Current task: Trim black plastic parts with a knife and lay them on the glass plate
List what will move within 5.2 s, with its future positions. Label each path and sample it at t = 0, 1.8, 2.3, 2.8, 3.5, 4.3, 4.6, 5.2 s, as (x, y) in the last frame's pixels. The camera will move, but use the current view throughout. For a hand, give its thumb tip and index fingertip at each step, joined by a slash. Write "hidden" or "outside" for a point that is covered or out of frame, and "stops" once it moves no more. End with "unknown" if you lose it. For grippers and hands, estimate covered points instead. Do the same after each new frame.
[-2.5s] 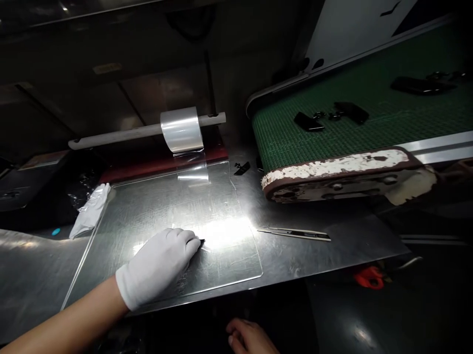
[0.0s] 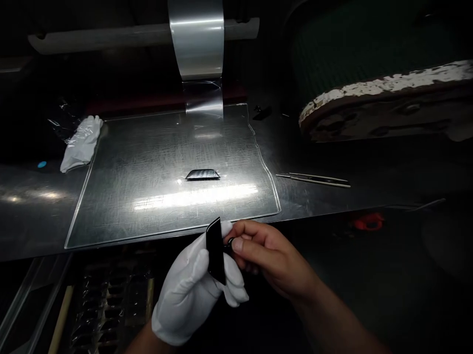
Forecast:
black trapezoid plastic part: (215, 251) hidden hidden hidden (192, 264) (199, 272) (200, 272) (180, 258)
slim metal utility knife: (316, 179) (316, 179) (316, 179) (302, 179) (215, 236) (216, 240) (215, 239) (225, 246)
right hand: (230, 241)/(227, 245) (430, 280)/(409, 259) outside (304, 182)/(296, 178) (219, 245)/(194, 226) (222, 247)/(200, 226) (228, 240)/(204, 223) (232, 255)/(208, 244)

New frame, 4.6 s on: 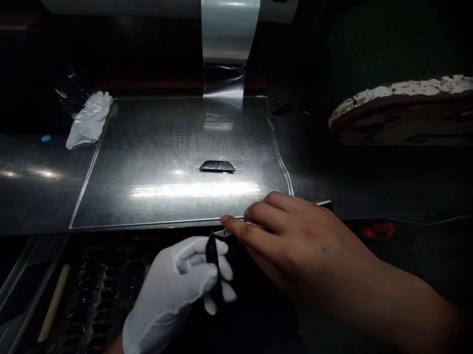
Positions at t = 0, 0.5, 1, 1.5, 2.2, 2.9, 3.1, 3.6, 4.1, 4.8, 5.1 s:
black trapezoid plastic part: (214, 266) (195, 251) (184, 246) (188, 243) (193, 267) (199, 264) (199, 264) (205, 253) (220, 249) (213, 260) (211, 261)
slim metal utility knife: (231, 234) (245, 243) (234, 256) (232, 256) (244, 231) (235, 252) (229, 255) (246, 273) (239, 289) (249, 240) (239, 243)
left hand: (227, 257)/(229, 251) (191, 242)/(206, 226) (182, 233)/(190, 223) (190, 235)/(191, 222) (181, 256)/(200, 238) (193, 264)/(199, 213) (195, 264)/(207, 216) (199, 240)/(203, 208) (234, 264)/(238, 238) (216, 275)/(220, 221) (210, 278)/(213, 220)
right hand: (248, 237)/(223, 218) (257, 254)/(232, 240) (243, 273)/(232, 269) (256, 269)/(238, 274) (252, 244)/(228, 234) (244, 264)/(222, 248) (243, 264)/(218, 251) (232, 281)/(219, 266) (234, 281)/(231, 283) (251, 255)/(232, 229) (251, 256)/(229, 232)

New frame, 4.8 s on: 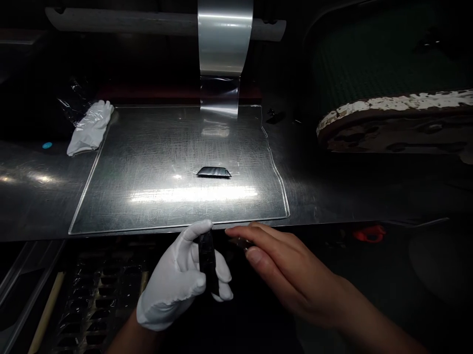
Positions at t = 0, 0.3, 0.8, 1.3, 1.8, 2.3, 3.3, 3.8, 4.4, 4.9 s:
black trapezoid plastic part: (208, 263) (206, 263) (207, 266) (208, 270) (212, 269) (216, 274) (215, 282) (208, 281) (209, 270) (208, 279)
slim metal utility knife: (244, 244) (234, 246) (223, 256) (224, 261) (227, 265) (229, 269) (228, 279) (225, 270) (224, 279) (224, 263)
left hand: (210, 277)/(215, 225) (204, 279)/(208, 224) (203, 282)/(209, 223) (205, 281)/(211, 229) (208, 276)/(212, 227) (211, 278)/(216, 231) (210, 280)/(216, 240) (199, 272)/(211, 235) (204, 266)/(210, 231) (202, 271)/(209, 233)
right hand: (244, 257)/(226, 233) (244, 258)/(223, 235) (233, 267)/(212, 248) (237, 269)/(213, 254) (241, 274)/(216, 256) (245, 278)/(218, 263) (244, 287)/(220, 273) (240, 284)/(219, 264) (239, 286)/(217, 267) (238, 275)/(226, 265)

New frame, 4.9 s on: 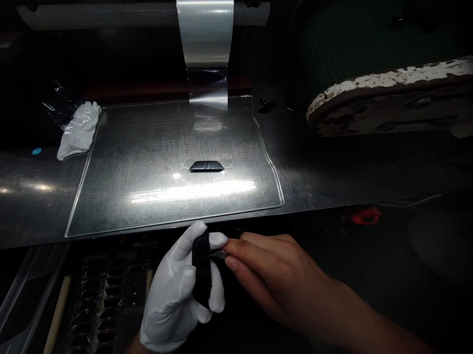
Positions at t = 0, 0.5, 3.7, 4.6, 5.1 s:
black trapezoid plastic part: (202, 268) (201, 264) (269, 260) (221, 174) (202, 140)
slim metal utility knife: (221, 255) (220, 275) (330, 186) stops
left hand: (194, 261)/(202, 225) (196, 257)/(200, 223) (282, 271)/(268, 247) (202, 224)/(195, 204) unknown
right hand: (233, 264)/(221, 255) (232, 280)/(209, 265) (374, 216)/(367, 215) (215, 222)/(210, 228) (226, 133)/(227, 136)

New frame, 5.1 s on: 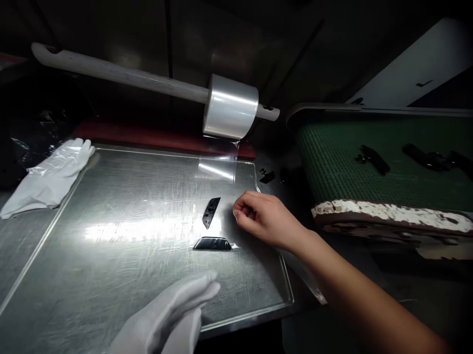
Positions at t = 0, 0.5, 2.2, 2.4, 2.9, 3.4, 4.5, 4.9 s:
black trapezoid plastic part: (211, 212) (210, 214) (271, 210) (219, 221) (214, 222) stops
slim metal utility knife: (314, 287) (314, 287) (314, 287) (314, 287) (314, 287) (314, 287) (236, 229) (319, 250)
right hand: (238, 212)/(238, 215) (216, 202)/(214, 203) (263, 212)/(263, 220) (236, 219)/(236, 222) (226, 215)/(229, 216) (250, 227)/(251, 227) (245, 232)/(238, 230) (329, 259)/(320, 249)

